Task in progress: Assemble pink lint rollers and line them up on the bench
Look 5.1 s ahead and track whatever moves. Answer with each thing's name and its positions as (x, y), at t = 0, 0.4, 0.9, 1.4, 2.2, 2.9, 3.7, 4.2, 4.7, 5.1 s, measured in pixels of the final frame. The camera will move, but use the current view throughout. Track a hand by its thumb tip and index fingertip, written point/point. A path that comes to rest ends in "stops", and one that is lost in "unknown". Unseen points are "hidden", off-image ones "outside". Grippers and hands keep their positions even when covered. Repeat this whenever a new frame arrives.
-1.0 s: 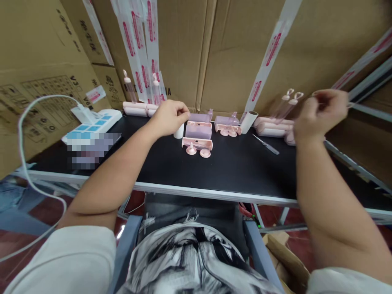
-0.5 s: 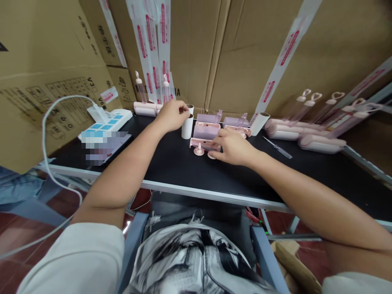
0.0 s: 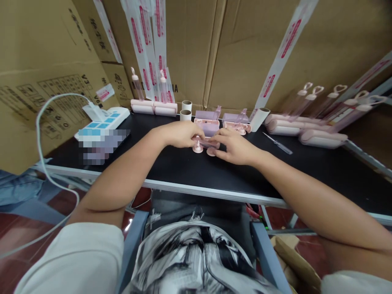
pink heart-loop handle cap: (198, 145) (197, 144) (203, 129) (213, 118) (212, 139) (213, 142) (212, 146) (217, 149) (232, 130) (232, 143)
translucent pink roller handle: (208, 142) (209, 145) (213, 134) (225, 130) (222, 140) (219, 144) (218, 148) (236, 155) (253, 142) (250, 156)
left hand: (194, 144)/(202, 144) (193, 143)/(200, 146) (201, 126)/(199, 125) (214, 111)/(212, 114) (213, 145)/(204, 150) (221, 144)/(202, 151) (213, 147)/(200, 153) (210, 147)/(210, 147) (202, 131)/(202, 132) (188, 107)/(187, 108)
right hand: (211, 152)/(206, 144) (209, 151)/(208, 147) (217, 137)/(217, 133) (220, 134)/(221, 127) (218, 143)/(216, 141) (217, 146)/(214, 141) (216, 151)/(213, 148) (220, 147)/(222, 157) (232, 139)/(240, 138) (236, 149)/(243, 148)

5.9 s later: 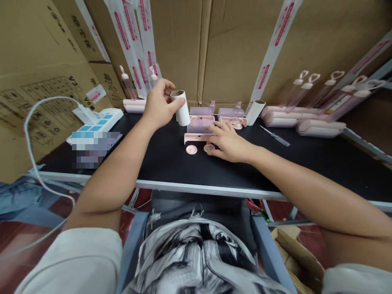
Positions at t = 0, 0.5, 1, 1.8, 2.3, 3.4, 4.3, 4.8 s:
white adhesive roll: (181, 108) (185, 107) (186, 108) (187, 109) (192, 117) (211, 144) (207, 143) (209, 140)
pink round end cap: (209, 148) (209, 149) (207, 144) (211, 132) (215, 122) (213, 130) (211, 130) (213, 126)
left hand: (181, 101)/(176, 91) (187, 95)/(177, 83) (189, 96)/(178, 84) (190, 102)/(180, 85) (198, 113)/(190, 92) (225, 144)/(217, 117) (217, 141)/(214, 109) (195, 139)/(192, 130)
right hand: (209, 150)/(207, 147) (211, 152)/(202, 144) (207, 145)/(209, 143) (209, 141)/(211, 142) (216, 125)/(218, 128) (215, 133)/(219, 136) (210, 141)/(203, 128) (211, 139)/(206, 127)

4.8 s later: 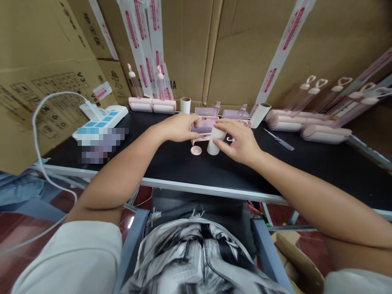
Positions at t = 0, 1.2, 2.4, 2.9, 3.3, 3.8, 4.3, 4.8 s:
white adhesive roll: (216, 140) (233, 123) (222, 125) (219, 127) (220, 122) (217, 125) (202, 112) (200, 105)
pink round end cap: (219, 127) (247, 110) (245, 126) (238, 134) (228, 139) (218, 144) hidden hidden
pink round end cap: (196, 150) (204, 145) (200, 125) (201, 119) (207, 109) (218, 106) hidden hidden
pink roller housing: (202, 138) (202, 138) (202, 138) (202, 138) (202, 138) (202, 138) (202, 138) (211, 134)
left hand: (200, 139)/(197, 130) (203, 150)/(201, 151) (204, 96)/(206, 118) (199, 92)/(208, 114) (217, 110)/(208, 105) (221, 121)/(217, 109) (207, 117)/(202, 95) (207, 109)/(197, 86)
right hand: (216, 139)/(211, 128) (236, 121)/(241, 103) (227, 135)/(239, 118) (217, 140)/(223, 118) (225, 130)/(222, 109) (209, 152)/(215, 112) (221, 141)/(212, 132) (216, 147)/(214, 147)

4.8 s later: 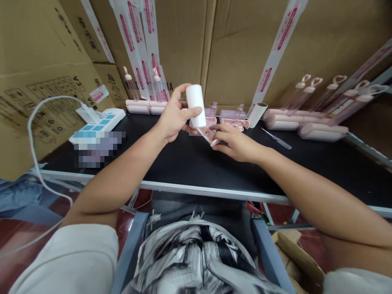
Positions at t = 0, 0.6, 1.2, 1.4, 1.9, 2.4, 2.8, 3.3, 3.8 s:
white adhesive roll: (196, 106) (208, 110) (213, 118) (217, 119) (215, 122) (218, 128) (220, 133) (221, 130) (222, 128)
pink roller housing: (208, 136) (221, 107) (228, 116) (231, 114) (229, 119) (233, 132) (235, 138) (236, 140) (233, 137)
left hand: (202, 110)/(192, 87) (217, 114)/(204, 87) (222, 121)/(211, 93) (227, 131)/(212, 94) (224, 143)/(214, 99) (222, 148)/(218, 106) (226, 153)/(223, 110) (233, 144)/(221, 110) (232, 146)/(223, 103)
right hand: (213, 148)/(211, 148) (211, 142)/(216, 129) (208, 146)/(220, 103) (206, 147)/(223, 100) (219, 133)/(225, 108) (226, 124)/(222, 105) (230, 111)/(224, 115) (233, 111)/(228, 111) (239, 106)/(230, 115)

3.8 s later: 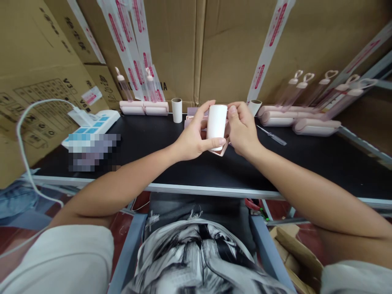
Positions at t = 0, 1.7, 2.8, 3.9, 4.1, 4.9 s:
pink heart-loop handle cap: (226, 138) (226, 138) (280, 99) (275, 137) (275, 139) (315, 86)
translucent pink roller handle: hidden hidden (236, 112) (236, 131) (238, 132) (263, 98)
white adhesive roll: (216, 127) (217, 131) (189, 118) (194, 124) (195, 123) (216, 106)
pink roller housing: (225, 136) (226, 131) (201, 118) (206, 125) (206, 125) (229, 105)
left hand: (226, 145)/(216, 102) (215, 151)/(220, 109) (203, 114)/(199, 113) (213, 120)/(208, 119) (214, 121)/(210, 116) (194, 102)/(195, 106)
right hand: (232, 105)/(224, 113) (236, 111)/(216, 108) (249, 107)/(251, 101) (218, 141)/(216, 130) (219, 141)/(216, 129) (248, 102)/(251, 97)

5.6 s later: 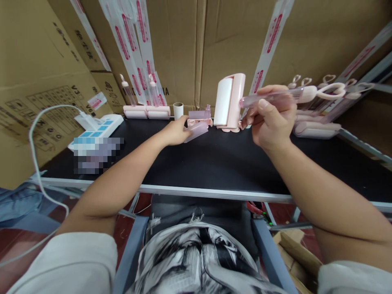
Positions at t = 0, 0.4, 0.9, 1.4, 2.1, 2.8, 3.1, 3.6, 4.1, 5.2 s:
pink heart-loop handle cap: (322, 92) (312, 98) (298, 105) (289, 103) (358, 23) (323, 83) (319, 89) stops
translucent pink roller handle: (269, 99) (263, 104) (251, 110) (246, 111) (307, 70) (304, 103) (304, 106) stops
white adhesive roll: (223, 102) (216, 109) (212, 112) (210, 114) hidden hidden hidden hidden hidden hidden
pink roller housing: hidden (226, 107) (218, 111) (217, 113) (262, 106) (288, 123) (286, 126) stops
translucent purple roller cover: (197, 131) (198, 109) (199, 112) (199, 115) (249, 114) (287, 130) stops
left hand: (194, 135)/(191, 119) (200, 114)/(195, 108) (204, 119)/(201, 109) (206, 122)/(203, 113) (209, 123)/(207, 119) (215, 139)/(212, 136) (214, 142)/(212, 137) (210, 129)/(207, 127) (210, 130)/(208, 128) (193, 114)/(193, 113)
right hand: (259, 103)/(260, 94) (250, 110)/(248, 101) (242, 117)/(244, 107) (235, 118)/(236, 108) (265, 88)/(270, 93) (281, 117)/(292, 118) (280, 118)/(288, 118) (271, 125)/(273, 128) (272, 143)/(271, 140) (250, 130)/(251, 131)

